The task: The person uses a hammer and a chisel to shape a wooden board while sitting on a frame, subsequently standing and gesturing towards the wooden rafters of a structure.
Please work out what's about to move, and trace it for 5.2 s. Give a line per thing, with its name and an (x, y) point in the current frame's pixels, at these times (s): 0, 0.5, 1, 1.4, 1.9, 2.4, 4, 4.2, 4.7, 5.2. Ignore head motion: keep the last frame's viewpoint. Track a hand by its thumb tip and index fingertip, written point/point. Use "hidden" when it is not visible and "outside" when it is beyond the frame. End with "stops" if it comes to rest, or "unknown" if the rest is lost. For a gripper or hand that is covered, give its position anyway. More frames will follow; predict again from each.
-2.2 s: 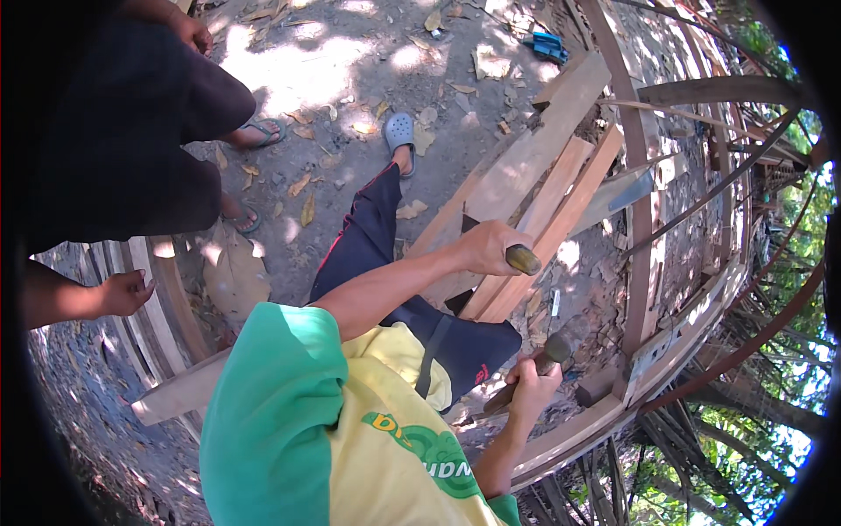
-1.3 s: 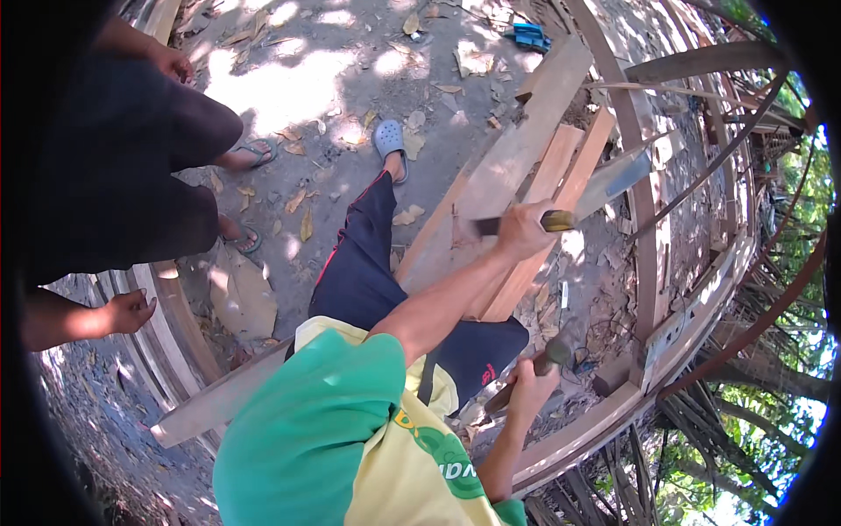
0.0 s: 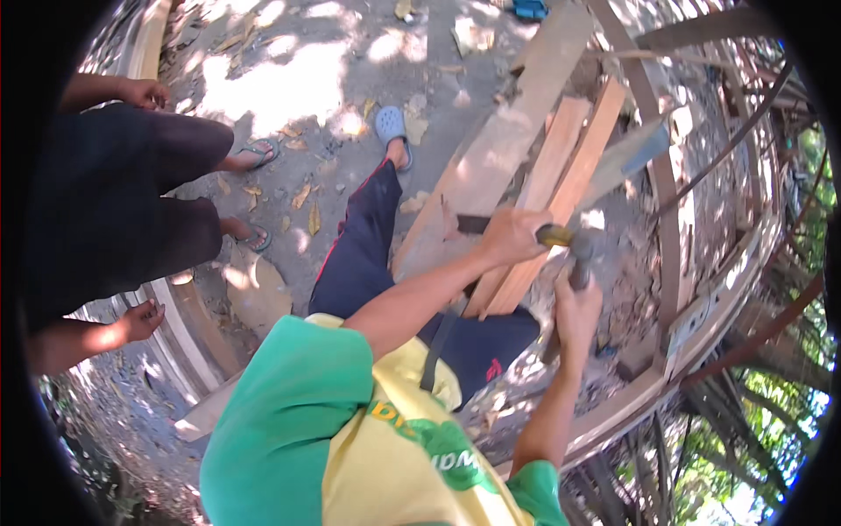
chisel with yellow-green handle: (515, 230) (519, 227) (523, 226) (520, 229) (499, 254) (522, 211) (512, 270) (529, 223) stops
hammer with wooden handle: (577, 274) (580, 256) (721, 332) (731, 352) (556, 330) (591, 337) (574, 336) (594, 350) (621, 295) (695, 300)
left hand: (554, 239)/(548, 227) (557, 241)/(551, 227) (552, 232)/(544, 219) (556, 238)/(551, 226) (528, 273)/(527, 260) (562, 219)/(553, 202) (546, 284)/(545, 269) (564, 234)/(560, 218) (562, 227)/(555, 216) (551, 223)/(545, 212)
right hand: (605, 298)/(606, 299) (666, 309)/(663, 306) (722, 316)/(715, 310) (718, 320)/(713, 326) (541, 319)/(547, 323) (576, 326)/(581, 328) (561, 328)/(565, 332) (579, 343)/(586, 344) (670, 295)/(668, 289) (692, 281)/(688, 279)

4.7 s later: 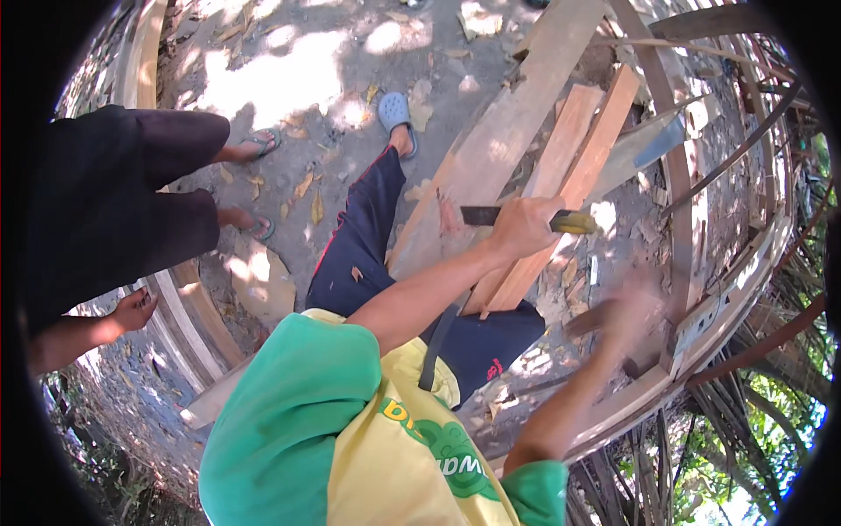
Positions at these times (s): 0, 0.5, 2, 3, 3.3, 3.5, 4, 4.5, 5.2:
chisel with yellow-green handle: (528, 220) (527, 220) (540, 206) (501, 165) (519, 158) (487, 166) (485, 168) (443, 209) (392, 275)
hammer with wooden handle: (624, 305) (704, 313) (546, 345) (569, 208) hidden (537, 164) (530, 157) (500, 356) (480, 349)
left hand: (566, 228)/(558, 215) (554, 223)/(547, 210) (569, 221)/(556, 203) (524, 178)/(517, 150) (541, 172)/(542, 144) (516, 167)/(514, 139) (520, 178)/(514, 159) (462, 231)/(455, 187) (427, 279)/(413, 274)
right hand: (677, 309)/(675, 302) (703, 291)/(698, 289) (529, 340)/(537, 342) (560, 213)/(566, 201) unknown

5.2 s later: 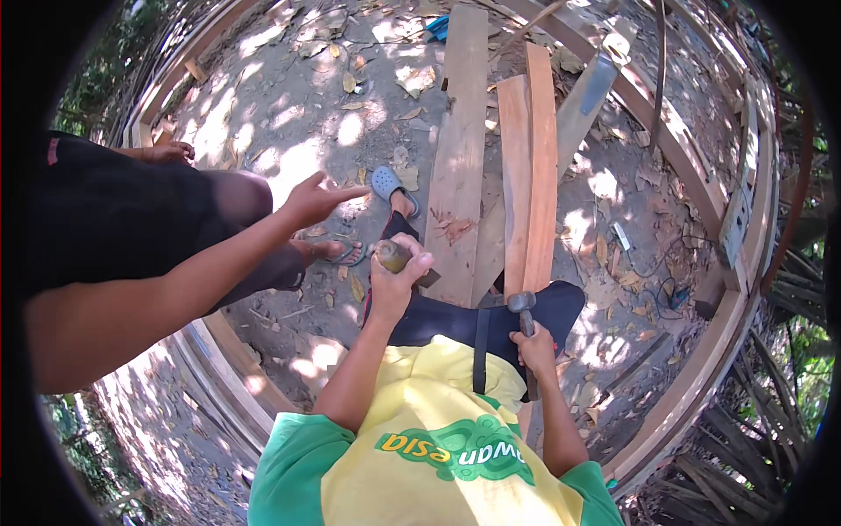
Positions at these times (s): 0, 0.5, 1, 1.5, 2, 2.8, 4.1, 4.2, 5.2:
chisel with yellow-green handle: (399, 260) (437, 303) (451, 298) (473, 306) (465, 286) (456, 296) (457, 305) (459, 305) (459, 298)
hammer with wooden handle: (526, 326) (528, 308) (522, 297) stops
left hand: (426, 252)/(416, 256) (470, 309)/(455, 302) (483, 309)/(467, 301) (494, 316)/(477, 302) (487, 292)/(470, 288) (487, 306)/(471, 300) (485, 312)/(468, 303) (486, 313)/(469, 303) (484, 303)/(469, 295)
right hand: (513, 331)/(523, 334) (517, 304)/(520, 312) (515, 294)/(520, 301) (512, 292)/(513, 300) (515, 292)/(515, 297) stops

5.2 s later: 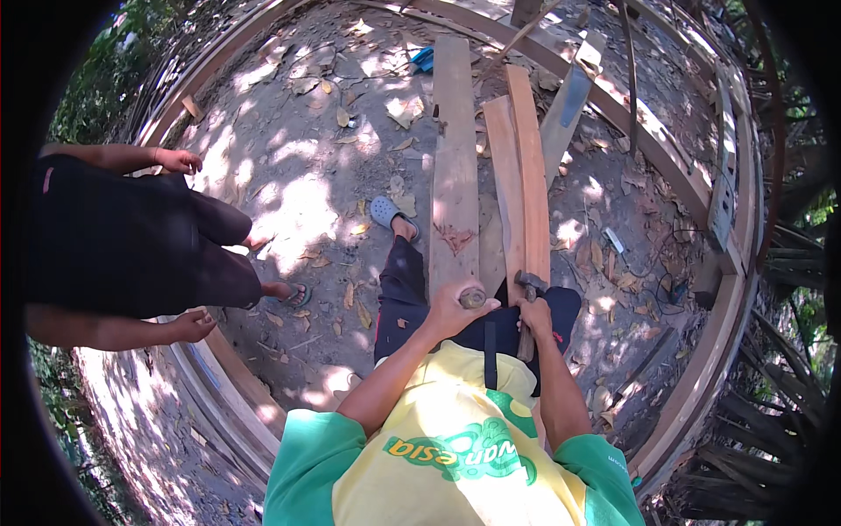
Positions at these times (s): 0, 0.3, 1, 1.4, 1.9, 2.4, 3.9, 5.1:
chisel with yellow-green handle: (470, 299) (475, 298) (481, 303) (483, 305) (484, 304) (491, 303) (451, 201) (477, 206)
hammer with wooden handle: (530, 300) (533, 300) (534, 301) (533, 299) (531, 301) (531, 300) (530, 303) (610, 181)
left hand: (494, 301)/(479, 295) (499, 301)/(483, 293) (500, 306)/(486, 296) (505, 308)/(488, 298) (502, 314)/(494, 297) (501, 313)/(500, 293) (468, 179)/(460, 189) (508, 203)/(491, 214)
right hand: (520, 298)/(527, 305) (521, 299)/(525, 309) (520, 299)/(524, 311) (521, 298)/(524, 307) (520, 298)/(525, 307) (518, 291)/(521, 300) (520, 292)/(522, 301) (572, 180)/(580, 152)

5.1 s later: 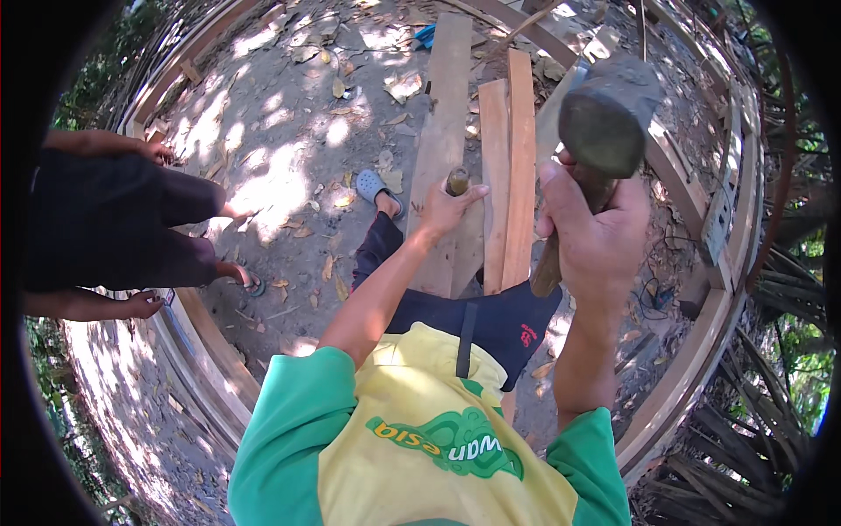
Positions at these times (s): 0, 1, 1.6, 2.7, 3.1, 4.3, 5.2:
chisel with yellow-green handle: (455, 187) (474, 202) (461, 181) (454, 194) (453, 200) (462, 200) (457, 205)
hammer with wooden handle: (591, 171) (822, 227) (512, 292) (505, 292) (504, 224) (776, 204) (545, 293)
left hand: (488, 186)/(469, 196) (500, 221)/(488, 211) (492, 178)/(476, 180) (479, 205)/(461, 203) (478, 211)/(466, 204) (486, 219)/(478, 203) (481, 219)/(471, 210)
right hand: (544, 165)/(558, 135) (723, 197)/(727, 204) (500, 297)/(504, 295) (488, 298)/(496, 298) (483, 231)/(494, 221) (796, 175)/(779, 162) (523, 286)/(529, 280)

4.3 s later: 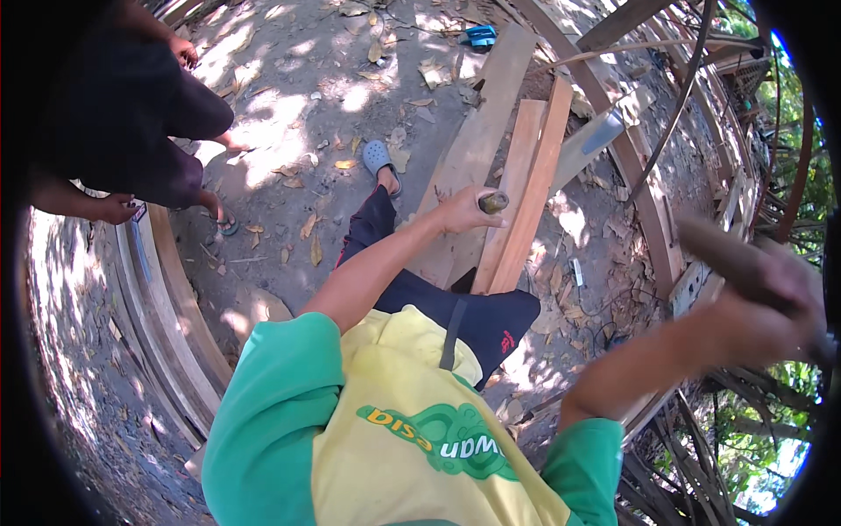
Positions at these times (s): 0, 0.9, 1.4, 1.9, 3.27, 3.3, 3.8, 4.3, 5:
chisel with yellow-green handle: (486, 203) (481, 206) (485, 206) (455, 182) (376, 283) (378, 280) (387, 286) (394, 269) (393, 269)
hammer with wooden handle: (760, 279) (556, 305) (794, 306) (498, 318) (504, 279) stops
left hand: (506, 226)/(499, 210) (501, 224)/(492, 214) (505, 225)/(496, 211) (485, 183)/(474, 177) (387, 298)/(372, 276) (390, 295)/(374, 272) (395, 301)/(398, 259) (407, 285)/(396, 252) (406, 287)/(393, 254)
right hand: (778, 264)/(769, 253) (539, 294)/(544, 290) (803, 292)/(794, 298) (485, 324)/(490, 324) (500, 268)/(511, 277) stops

